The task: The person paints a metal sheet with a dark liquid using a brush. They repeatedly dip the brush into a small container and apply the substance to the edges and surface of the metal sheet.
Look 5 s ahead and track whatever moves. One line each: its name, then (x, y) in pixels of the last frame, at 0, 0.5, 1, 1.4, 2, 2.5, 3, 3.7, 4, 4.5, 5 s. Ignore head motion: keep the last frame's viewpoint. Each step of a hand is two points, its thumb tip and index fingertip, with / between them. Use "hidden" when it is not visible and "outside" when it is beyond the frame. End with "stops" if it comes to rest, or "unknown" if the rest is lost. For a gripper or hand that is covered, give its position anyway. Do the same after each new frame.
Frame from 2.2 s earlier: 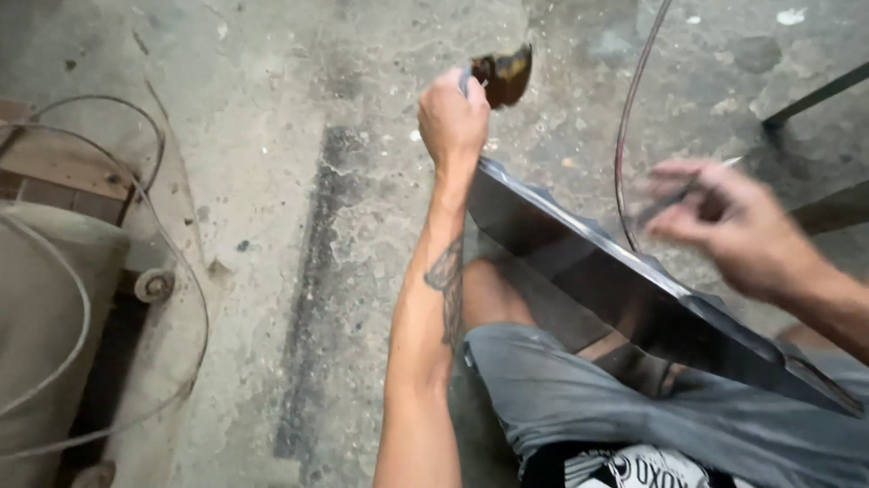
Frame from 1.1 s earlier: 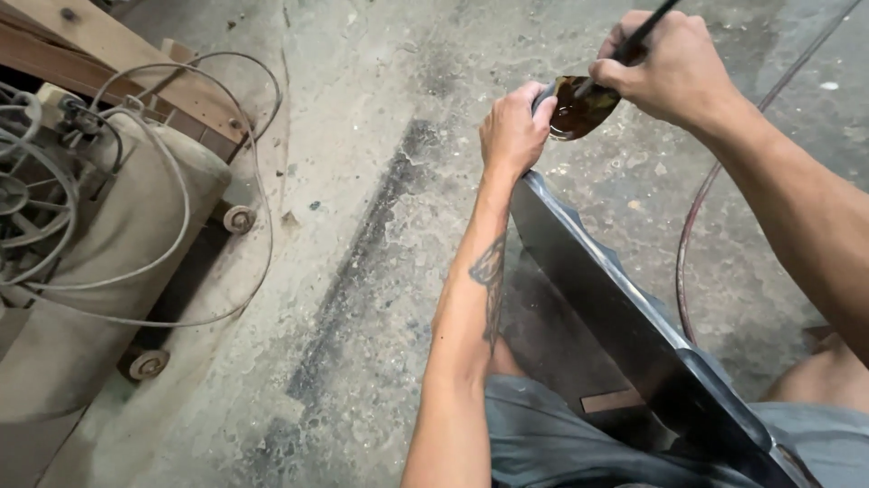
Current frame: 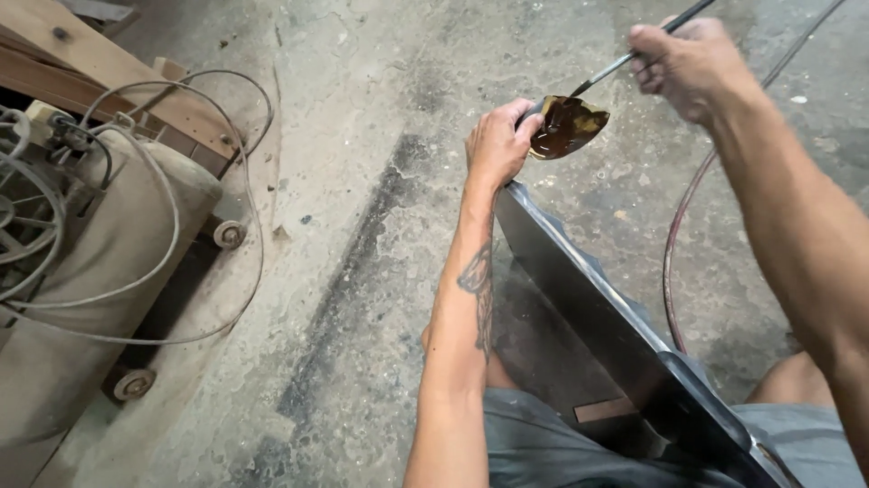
thin black-handled paintbrush: (659, 34) (660, 53) (807, 206) (823, 359) (821, 407) (830, 406) (820, 406) (825, 407) (827, 410) (840, 403) (782, 310)
right hand: (631, 33)/(631, 50) (646, 29)/(659, 63) (763, 209)/(804, 201) (765, 325)/(743, 313) (731, 373)/(738, 375) (722, 368)/(751, 380) (715, 366)/(732, 377) (715, 359)/(736, 374) (714, 359)/(737, 378) (725, 363)/(755, 384) (657, 289)/(681, 300)

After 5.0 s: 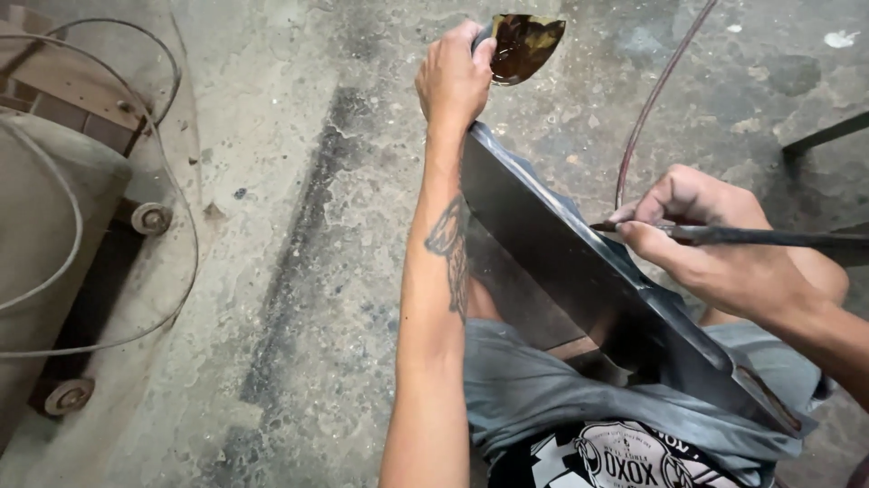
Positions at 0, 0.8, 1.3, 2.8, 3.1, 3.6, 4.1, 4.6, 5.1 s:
thin black-handled paintbrush: (747, 236) (722, 217) (721, 223) (734, 245) (736, 247) (727, 232) (723, 240) (737, 244) (720, 230)
right hand: (622, 227)/(646, 236) (605, 214)/(633, 225) (610, 219)/(634, 229) (625, 235)/(643, 244) (633, 243)/(650, 253) (611, 221)/(632, 231) (617, 231)/(634, 240) (632, 235)/(651, 251) (608, 219)/(627, 228)

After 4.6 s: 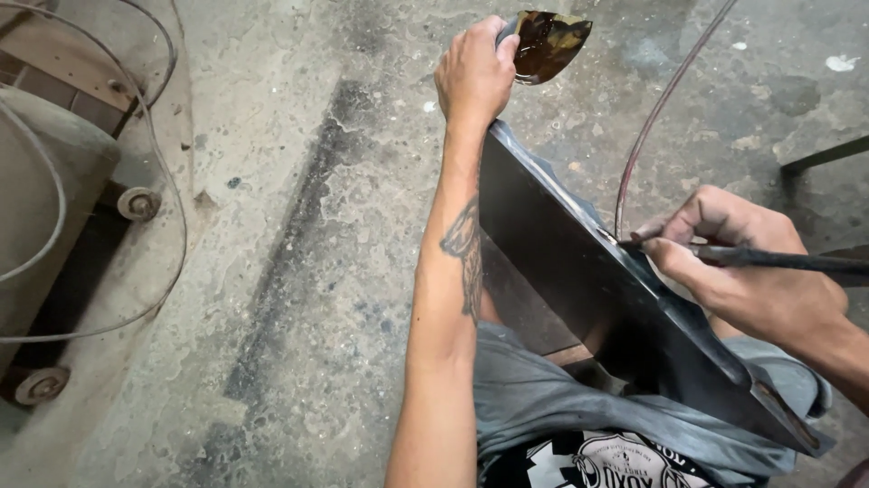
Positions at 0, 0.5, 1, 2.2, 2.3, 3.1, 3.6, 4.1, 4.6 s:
thin black-handled paintbrush: (760, 258) (743, 243) (741, 236) (761, 257) (766, 259) (779, 265) (863, 368) (663, 340) (708, 353)
small cut plastic container of dark liquid: (549, 45) (547, 46) (548, 45) (546, 44) (547, 45) (542, 48) (530, 44) (472, 39) (453, 40)
dark metal sheet with wavy edge: (611, 294) (611, 294) (611, 294) (611, 294) (611, 294) (611, 294) (611, 294) (536, 266) (554, 291)
left hand: (511, 38)/(502, 54) (512, 37)/(505, 53) (512, 38)/(505, 52) (510, 36)/(505, 49) (511, 36)/(504, 49) (508, 39)/(507, 49) (502, 36)/(494, 45) (451, 34)/(447, 41) (430, 43)/(423, 64)
right hand: (650, 243)/(670, 260) (626, 226)/(646, 236) (625, 222)/(649, 234) (657, 247)/(671, 263) (658, 246)/(675, 261) (673, 243)/(693, 254) (806, 323)/(801, 332) (687, 353)/(678, 331) (708, 351)/(699, 343)

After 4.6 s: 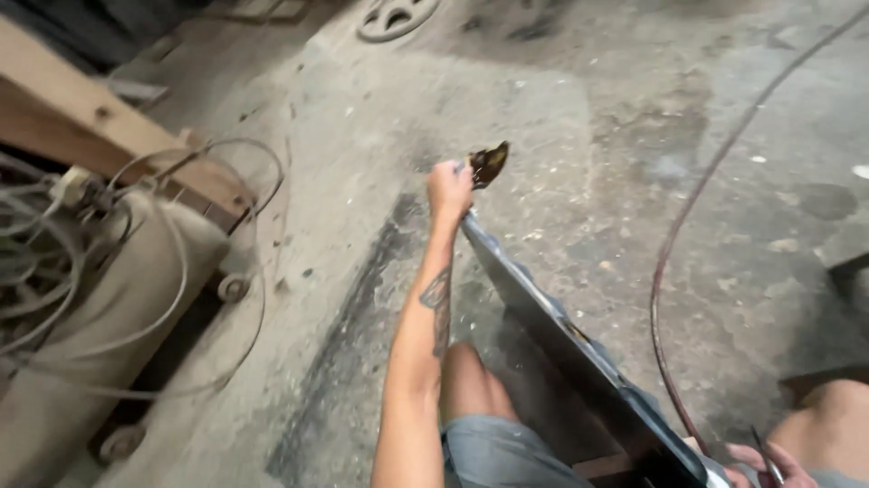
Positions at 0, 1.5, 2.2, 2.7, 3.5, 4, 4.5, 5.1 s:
thin black-handled paintbrush: (770, 464) (699, 224) (699, 189) (683, 201) (648, 226) (625, 200) (621, 204) (617, 209)
small cut plastic container of dark liquid: (486, 165) (341, 275) (360, 293) (403, 266) (408, 261) (405, 262) stops
dark metal sheet with wavy edge: (577, 373) (534, 315) (557, 311) (559, 308) (550, 309) (553, 304) (545, 307) (541, 307)
left hand: (468, 168)/(463, 182) (329, 292)/(328, 311) (347, 311)/(351, 328) (383, 278)/(384, 293) (387, 273)/(389, 286) (386, 274)/(385, 284) (383, 273)/(383, 282) (379, 275)/(384, 284)
right hand: (768, 460)/(759, 452) (706, 204)/(675, 204) (707, 166)/(675, 173) (706, 169)/(693, 166) (581, 245)/(588, 247) (561, 230)/(535, 213) (636, 195)/(637, 222) (556, 243)/(561, 244)

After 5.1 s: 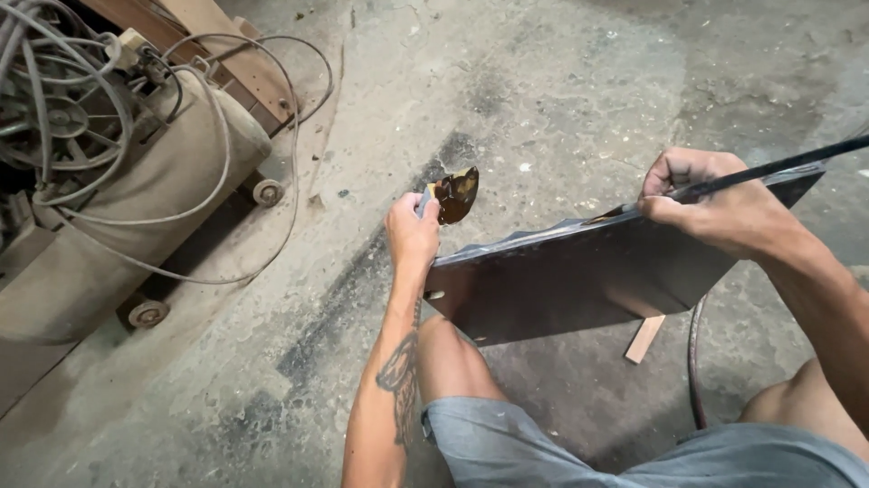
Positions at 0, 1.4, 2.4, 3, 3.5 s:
thin black-handled paintbrush: (733, 179) (720, 162) (761, 261) (678, 270) hidden
small cut plastic container of dark liquid: (454, 195) (449, 194) (449, 197) (458, 219) (409, 221)
dark metal sheet with wavy edge: (600, 271) (594, 268) (592, 267) (580, 280) (597, 279)
left hand: (431, 203)/(433, 213) (427, 203)/(424, 219) (429, 205)/(433, 214) (433, 216)/(426, 224) (395, 229)/(395, 232)
right hand: (643, 205)/(650, 207) (639, 204)/(639, 208) (712, 206)/(716, 207) (621, 251)/(625, 244) outside/(856, 184)

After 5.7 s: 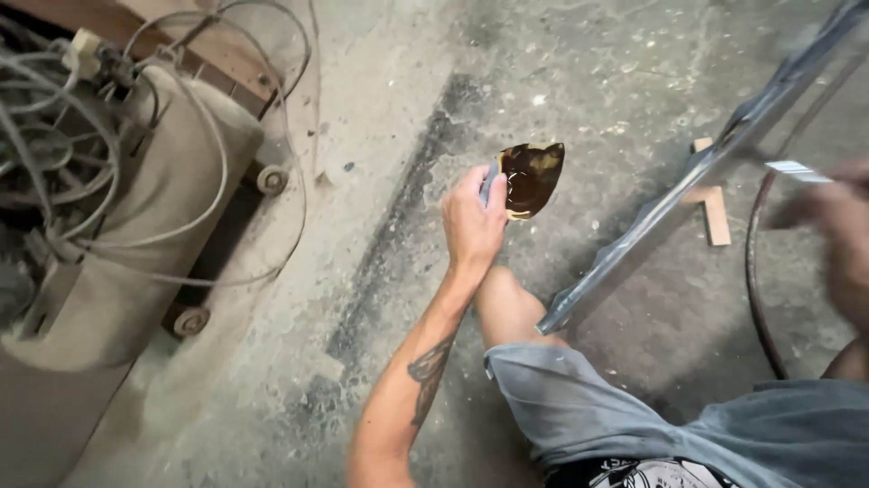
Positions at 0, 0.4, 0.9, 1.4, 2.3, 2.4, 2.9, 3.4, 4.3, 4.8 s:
thin black-handled paintbrush: (835, 183) (743, 142) (746, 121) (748, 95) (862, 287) (864, 288) (837, 294) (854, 296) (846, 293) (837, 297)
small cut plastic container of dark liquid: (528, 179) (583, 158) (585, 158) (529, 143) (534, 222) (529, 227) (526, 215) (526, 239) stops
left hand: (499, 177)/(497, 183) (547, 155)/(549, 145) (550, 152)/(548, 136) (498, 142)/(506, 149) (514, 226)/(510, 243) (510, 229)/(509, 245) (505, 216)/(505, 215) (509, 243)/(512, 248) (509, 244)/(502, 238) (509, 245)/(504, 237)
right hand: (812, 191)/(790, 230) (634, 161)/(632, 160) (632, 144)/(633, 148) (653, 103)/(655, 120) (787, 213)/(810, 228) (786, 210)/(806, 219) (752, 206)/(775, 221) (759, 194)/(768, 208) (743, 187)/(757, 209) (737, 200)/(748, 215)

